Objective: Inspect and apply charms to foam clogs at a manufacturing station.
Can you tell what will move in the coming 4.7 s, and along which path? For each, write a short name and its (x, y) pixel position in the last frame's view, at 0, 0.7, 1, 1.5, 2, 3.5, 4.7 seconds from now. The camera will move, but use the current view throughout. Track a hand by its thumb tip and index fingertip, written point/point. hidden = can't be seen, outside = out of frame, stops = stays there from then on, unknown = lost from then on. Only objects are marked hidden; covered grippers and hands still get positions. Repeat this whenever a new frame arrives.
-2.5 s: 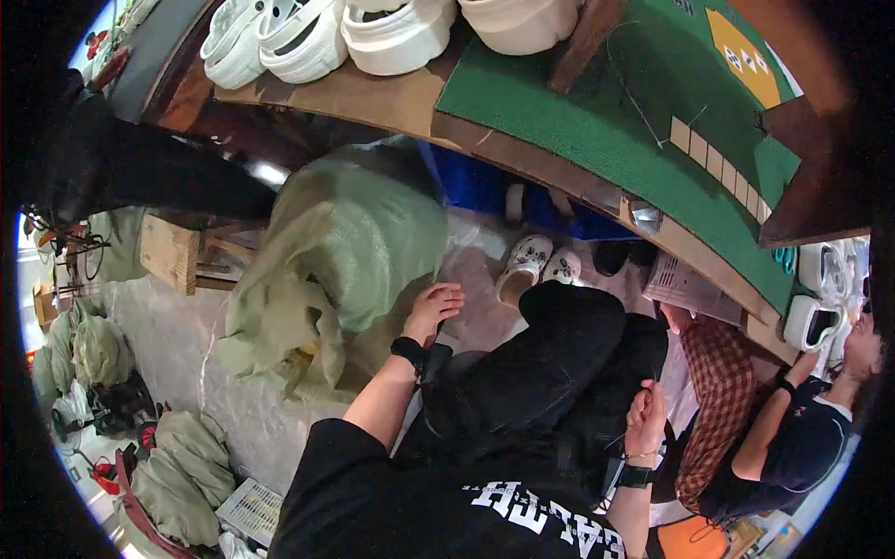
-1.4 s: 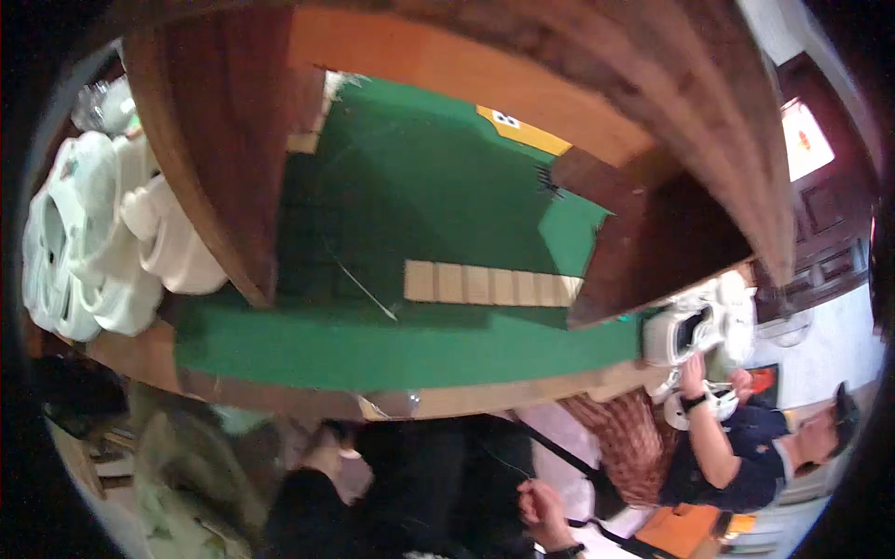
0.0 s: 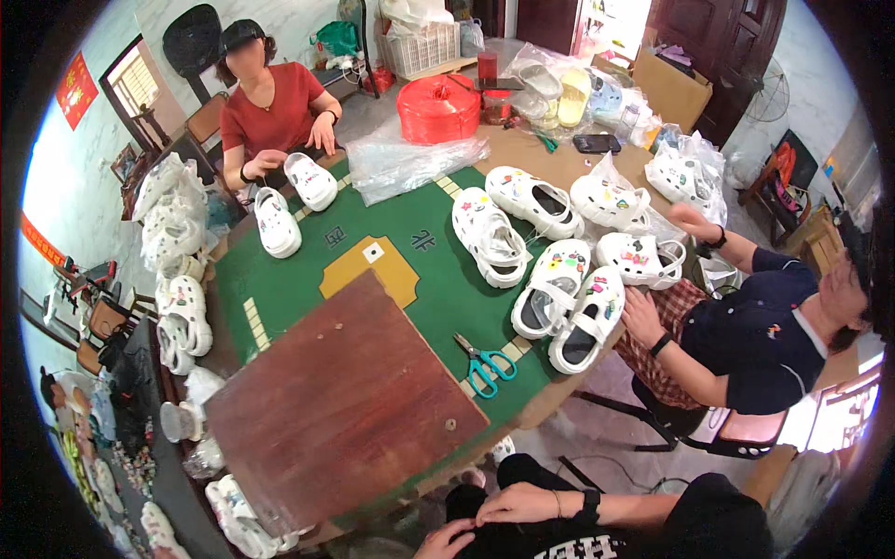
thin clear plastic tag string: hidden (390, 524) (428, 527) (443, 526) (489, 519) (494, 521) (477, 525)
left hand: (470, 535)/(475, 522) (359, 535)/(377, 540) (400, 530)/(415, 529) (407, 513)/(421, 513) (466, 513)/(473, 517) (484, 525)/(486, 532) (413, 532)/(439, 533)
right hand: (484, 521)/(476, 522) (420, 542)/(407, 527) (444, 536)/(444, 527) (469, 539)/(466, 533) (512, 526)/(511, 524) (515, 528)/(515, 528) (523, 509)/(513, 508)

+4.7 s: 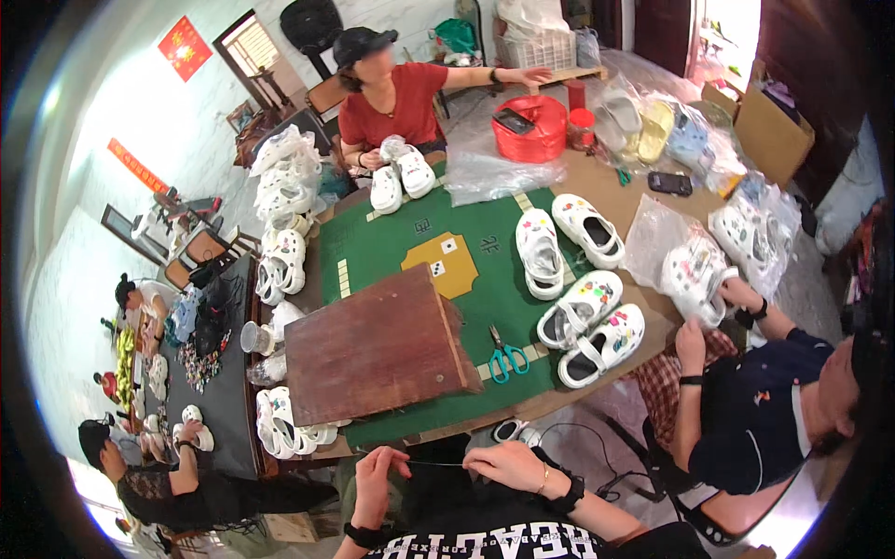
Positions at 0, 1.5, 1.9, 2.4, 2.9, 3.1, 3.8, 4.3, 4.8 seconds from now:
thin clear plastic tag string: (435, 464) (421, 454) (407, 445) (396, 456) (387, 454) (392, 458) (389, 458) hidden hidden
left hand: (389, 449)/(408, 459) (366, 444)/(375, 439) (368, 435)/(376, 428) (341, 400)/(346, 376) (339, 396)/(342, 373) stops
right hand: (472, 466)/(467, 464) (467, 457)/(467, 455) (446, 450)/(443, 447) (410, 464)/(410, 463) (401, 460)/(402, 458) (405, 466)/(404, 465) (398, 466)/(398, 466) (394, 463)/(397, 463) (374, 460)/(379, 461)

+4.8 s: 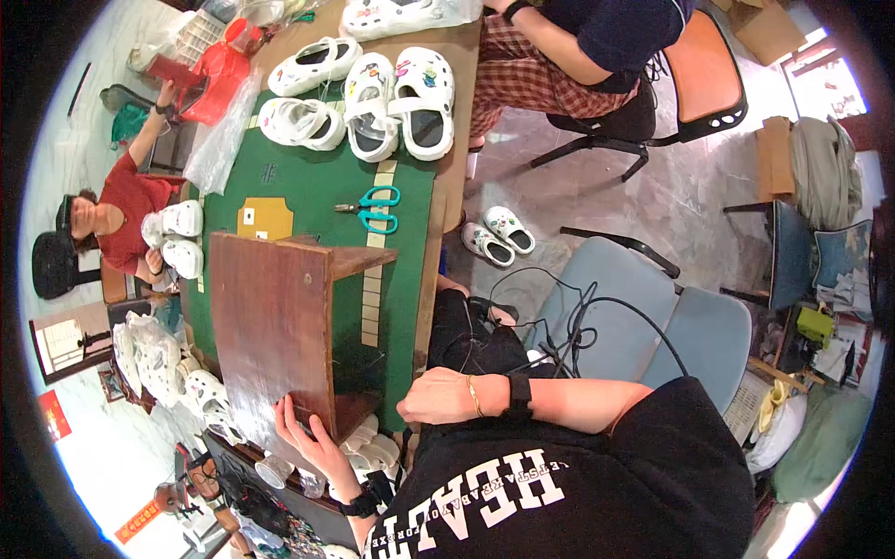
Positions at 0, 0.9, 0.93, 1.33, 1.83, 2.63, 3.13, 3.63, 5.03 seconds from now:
thin clear plastic tag string: hidden hidden hidden hidden hidden (412, 408) (412, 389) hidden hidden
left hand: (309, 417)/(286, 398) (306, 418)/(284, 401) (307, 418)/(285, 401) (311, 418)/(288, 399) (310, 417)/(287, 400) (312, 416)/(290, 398) (305, 417)/(283, 401) (370, 361)/(374, 339) (429, 392)/(438, 400)
right hand: (412, 419)/(419, 413) (408, 413)/(411, 413) (410, 412)/(414, 411) (420, 414)/(426, 414) (434, 409)/(441, 406) (427, 393)/(432, 393) (432, 376)/(432, 376) (428, 337)/(419, 334) (495, 248)/(503, 241)

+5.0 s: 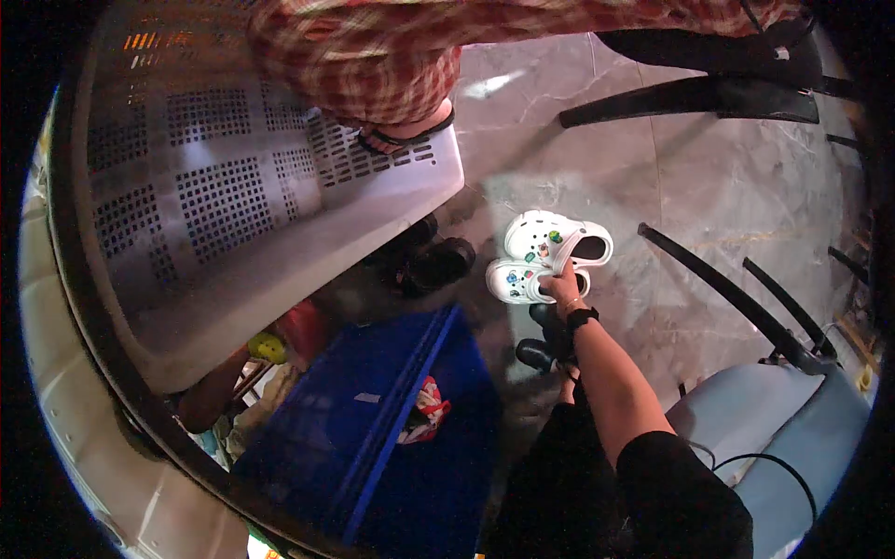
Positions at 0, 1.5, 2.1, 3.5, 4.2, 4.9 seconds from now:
left hand: outside/(488, 556) outside outside outside outside unknown
right hand: (541, 275)/(551, 254) outside unknown

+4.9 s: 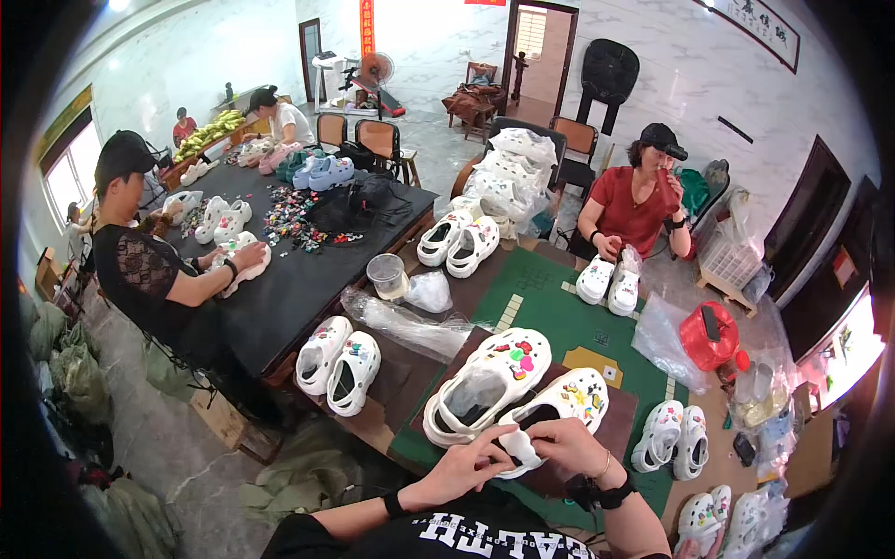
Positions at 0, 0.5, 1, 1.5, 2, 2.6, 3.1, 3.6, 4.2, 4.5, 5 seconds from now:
white clog with pink and green charms: (489, 383) (489, 383) (489, 381) (492, 372) (492, 371) (480, 376) (486, 381) (481, 376) (540, 396) (591, 392) (636, 443)
white clog with yellow charms: (554, 416) (536, 425) (545, 423) (545, 423) (545, 423) (537, 421) (552, 422) (551, 417) (606, 453) (653, 461) (660, 510)
left hand: (505, 467)/(512, 436) (413, 461)/(428, 456) (412, 430)/(423, 425) (476, 416)/(474, 408) (476, 419)/(463, 403) (497, 420)/(501, 411) (462, 373)/(467, 372) (116, 319)/(133, 309) (217, 288)/(247, 292) (550, 304)/(554, 311) (603, 328)/(594, 327)
right hand: (532, 446)/(522, 440) (555, 419)/(552, 411) (481, 420)/(484, 415) (500, 398)/(488, 401) (492, 411)/(489, 405) (531, 413)/(530, 416) (533, 473)/(531, 464) (476, 439)/(479, 404) (609, 423)/(604, 414) (651, 432)/(648, 417) (670, 481)/(670, 466)

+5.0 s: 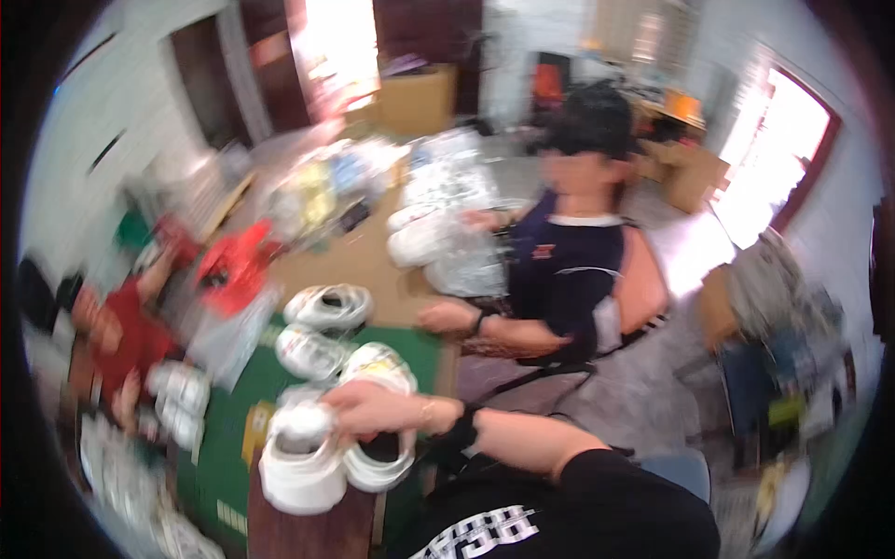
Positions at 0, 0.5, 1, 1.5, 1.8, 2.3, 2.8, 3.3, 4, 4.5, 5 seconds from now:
white clog with pink and green charms: (301, 454) (270, 402) (273, 409) (277, 409) (274, 417) stops
white clog with yellow charms: (378, 416) (309, 411) (315, 400) (307, 381) (300, 372) stops
white clog with pink charms: outside outside outside outside outside outside outside outside outside (322, 523) (320, 516)
thin clear plastic tag string: hidden hidden hidden hidden hidden (310, 550) outside outside (328, 543) hidden hidden
right hand: (332, 428)/(315, 428) (293, 385)/(289, 388) (297, 384)/(292, 390) (291, 380)/(284, 382) (319, 385)/(308, 391) (318, 543)/(305, 547) (317, 556)/(322, 558) outside (343, 542)/(332, 540) (361, 515)/(341, 504) (359, 508)/(329, 495)

